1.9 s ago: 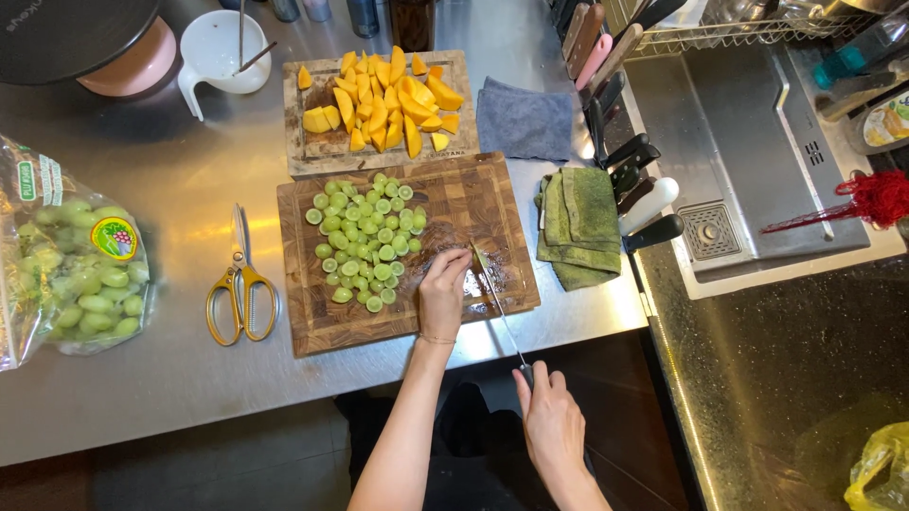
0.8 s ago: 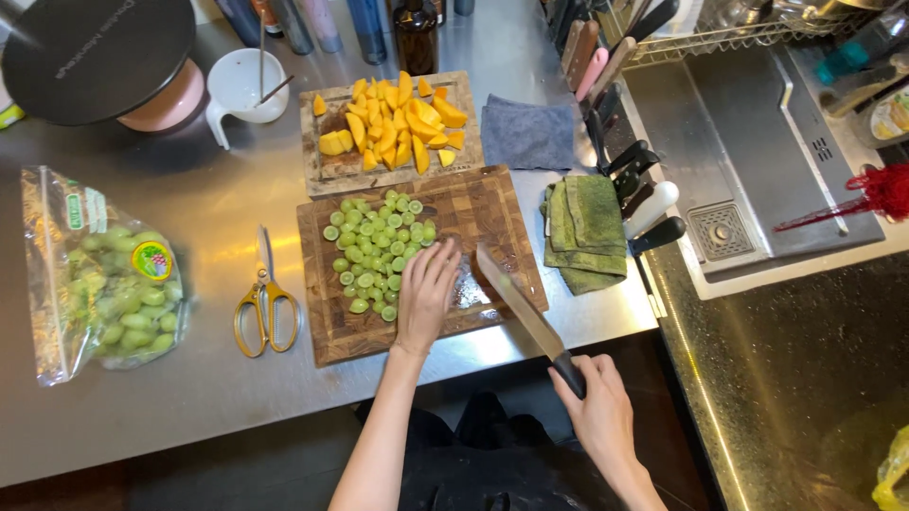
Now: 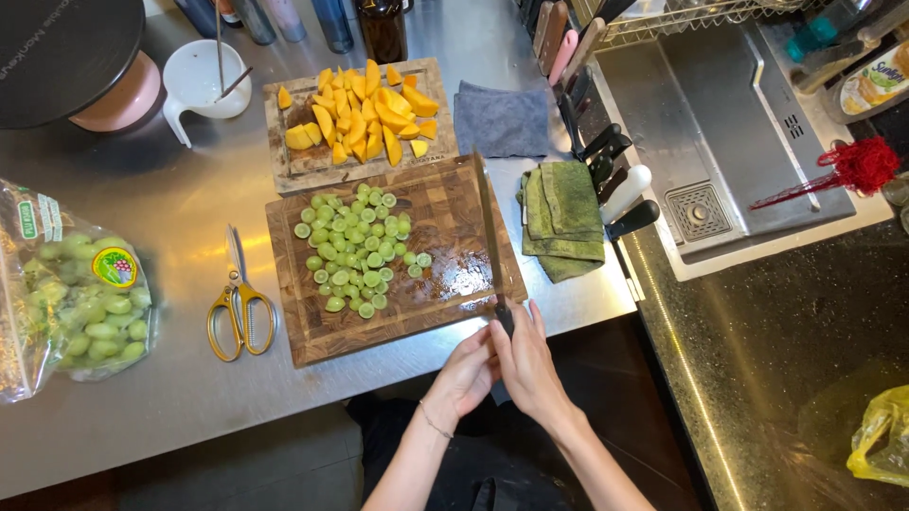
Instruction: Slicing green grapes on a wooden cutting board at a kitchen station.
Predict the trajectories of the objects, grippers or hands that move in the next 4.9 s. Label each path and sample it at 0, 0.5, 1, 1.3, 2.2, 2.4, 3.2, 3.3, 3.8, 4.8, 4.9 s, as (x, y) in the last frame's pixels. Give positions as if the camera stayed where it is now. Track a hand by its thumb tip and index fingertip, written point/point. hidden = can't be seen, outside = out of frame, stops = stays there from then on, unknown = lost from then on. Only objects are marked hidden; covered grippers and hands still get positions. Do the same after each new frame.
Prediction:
black-handled kitchen knife: (494, 255) (528, 293) (513, 290) (513, 301) (509, 309) (506, 312) (504, 309) (498, 309) (497, 314) (553, 366) (575, 408)
left hand: (499, 336)/(511, 325) (473, 253)/(461, 230) (474, 260)/(478, 245) (468, 264)/(474, 244) (465, 262)/(465, 246) (464, 263)/(466, 246) (460, 263)/(460, 250) (459, 264)/(460, 250) (451, 260)/(450, 247) (529, 321)/(540, 308) (550, 371)/(571, 352)
right hand: (495, 323)/(494, 302) (538, 339)/(540, 339) (536, 335)/(531, 358) (531, 347)/(541, 366) (530, 360)/(533, 379) (529, 362)/(533, 384) (529, 360)/(534, 385) (524, 360)/(531, 384) (519, 358)/(536, 376) (559, 412)/(594, 398) (572, 465)/(604, 455)

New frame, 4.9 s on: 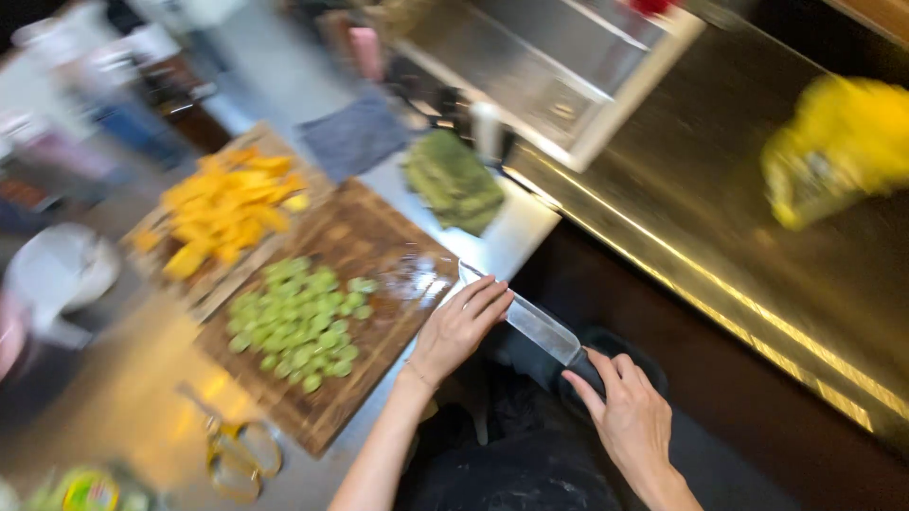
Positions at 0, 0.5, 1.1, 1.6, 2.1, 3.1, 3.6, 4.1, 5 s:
black-handled kitchen knife: (547, 335) outside (583, 329) outside outside (8, 440) outside (55, 427) (59, 437)
clear plastic bag of green grapes: (78, 491) (78, 491) (78, 491) outside outside outside outside outside outside
left hand: (505, 321)/(509, 295) (654, 429)/(664, 422) (348, 476)/(345, 457) outside outside outside outside outside outside
right hand: (570, 381)/(590, 356) outside (602, 386)/(605, 390) outside outside/(67, 502) outside/(79, 503) outside (104, 502)/(122, 490) (113, 505)/(132, 494)

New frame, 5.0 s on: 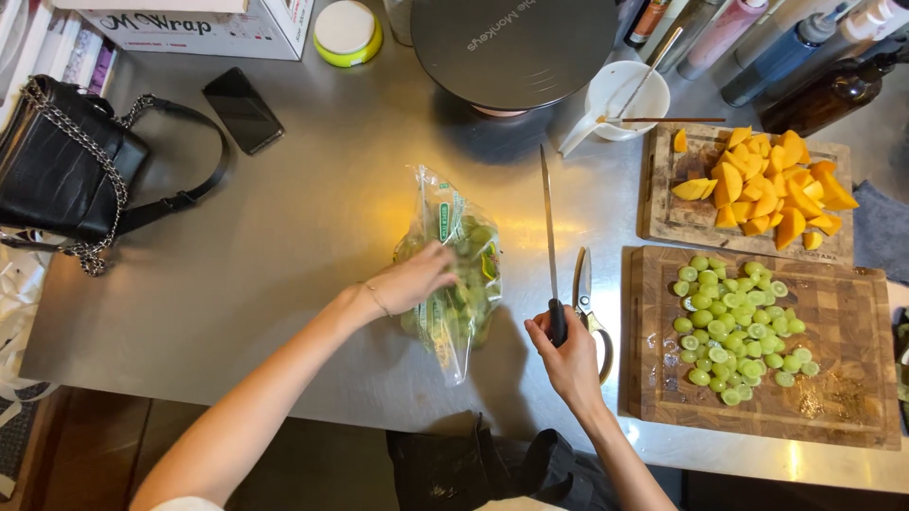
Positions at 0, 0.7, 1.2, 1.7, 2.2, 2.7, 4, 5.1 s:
black-handled kitchen knife: (551, 248) (551, 246) (602, 259) outside outside (902, 477) (903, 485) (889, 464)
green grape: hidden (443, 252) (482, 267) (872, 433) (905, 436) (888, 426) (873, 416) (859, 407)
left hand: (452, 278)/(450, 272) (453, 280)/(446, 278) (487, 279)/(495, 266) (889, 451)/(886, 434) (895, 445)/outside (876, 432)/(902, 419) (864, 423)/(882, 407) (848, 418)/(867, 405)
right hand: (528, 323)/(543, 331) (526, 325)/(541, 333) (578, 328)/(575, 337) outside/(847, 502) outside outside outside outside

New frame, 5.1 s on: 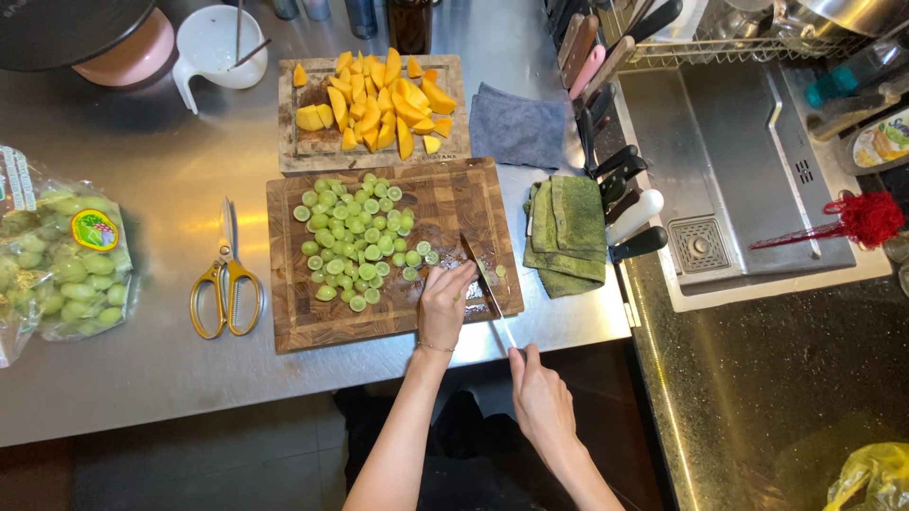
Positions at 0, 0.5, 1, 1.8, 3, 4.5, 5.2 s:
black-handled kitchen knife: (496, 308) (436, 279) (472, 296) (506, 299) (495, 299) (472, 261) (485, 317)
green grape: (474, 268) (385, 238) hidden hidden hidden hidden hidden
green grape: hidden hidden hidden (455, 216) (467, 258) stops
left hand: (472, 281)/(476, 264) (389, 247)/(384, 235) (393, 236)/(388, 229) (451, 235)/(454, 220) (468, 270)/(466, 250) (460, 267)/(467, 254) (455, 271)/(459, 253)
right hand: (514, 352)/(525, 365) (458, 324)/(487, 317) (488, 346)/(520, 335) (524, 353)/(505, 369) (512, 350)/(507, 362) (485, 310)/(491, 319) (501, 368)/(510, 383)

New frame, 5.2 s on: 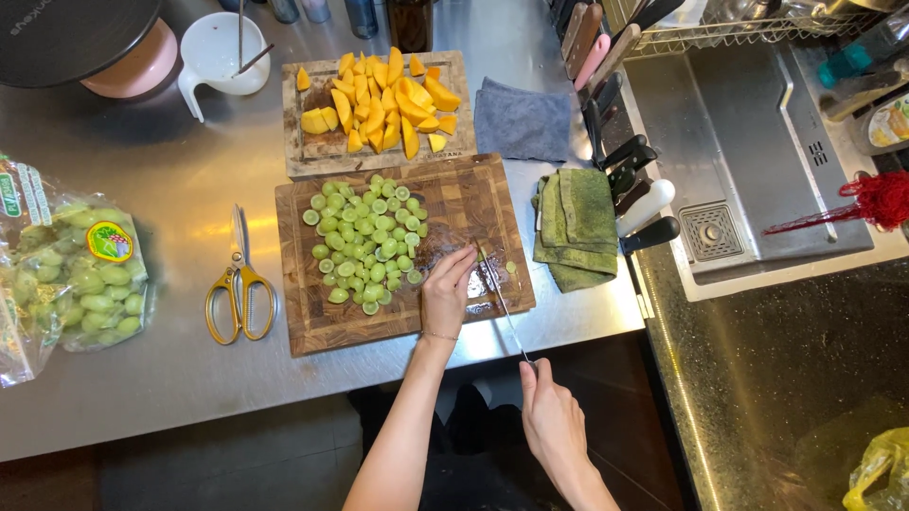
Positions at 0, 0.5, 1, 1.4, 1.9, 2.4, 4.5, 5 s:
black-handled kitchen knife: (506, 315) (512, 325) (504, 319) (500, 315) (508, 332) (578, 351) hidden (195, 317)
clear plastic bag of green grapes: (71, 273) (71, 273) (71, 273) (71, 273) (71, 273) (71, 273) (71, 273) (124, 261)
left hand: (472, 270)/(476, 252) (474, 270)/(474, 251) (467, 270)/(471, 253) (463, 267)/(465, 252) (483, 271)/(489, 259) (503, 277)/(508, 264) (15, 291)/(30, 282) (119, 255)/(135, 247)
right hand: (524, 366)/(533, 380) (531, 377)/(536, 393) (527, 375)/(533, 389) (520, 368)/(532, 382) (528, 387)/(559, 373) (582, 410)/(618, 402) unknown

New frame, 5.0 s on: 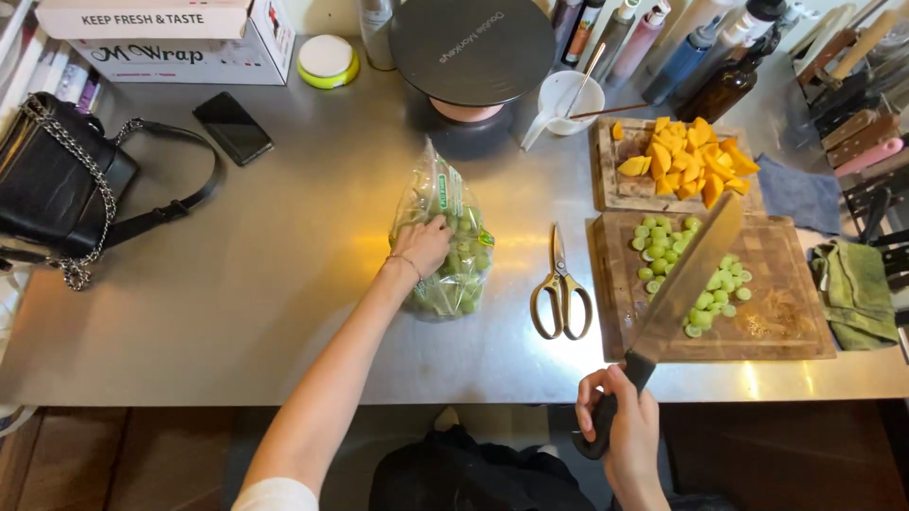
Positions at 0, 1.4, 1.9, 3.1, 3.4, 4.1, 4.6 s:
black-handled kitchen knife: (672, 305) (669, 363) (662, 352) (693, 355) (802, 346) (832, 362) (811, 328)
clear plastic bag of green grapes: (445, 244) (450, 248) (450, 252) (457, 262) stops
pair of green grapes: hidden hidden hidden (422, 247) (712, 329) (805, 325) (784, 333)
left hand: (441, 238)/(447, 234) (463, 242)/(463, 233) (468, 273)/(463, 267) (449, 242)/(450, 236) (728, 334)/(715, 318) (798, 340)/(817, 319) (789, 337)/(801, 321)
right hand: (616, 369)/(597, 392) (613, 408)/(598, 423) (609, 400)/(587, 420) (657, 409)/(633, 430) (783, 407)/(759, 401) (869, 417)/(859, 432) (843, 384)/(835, 396)

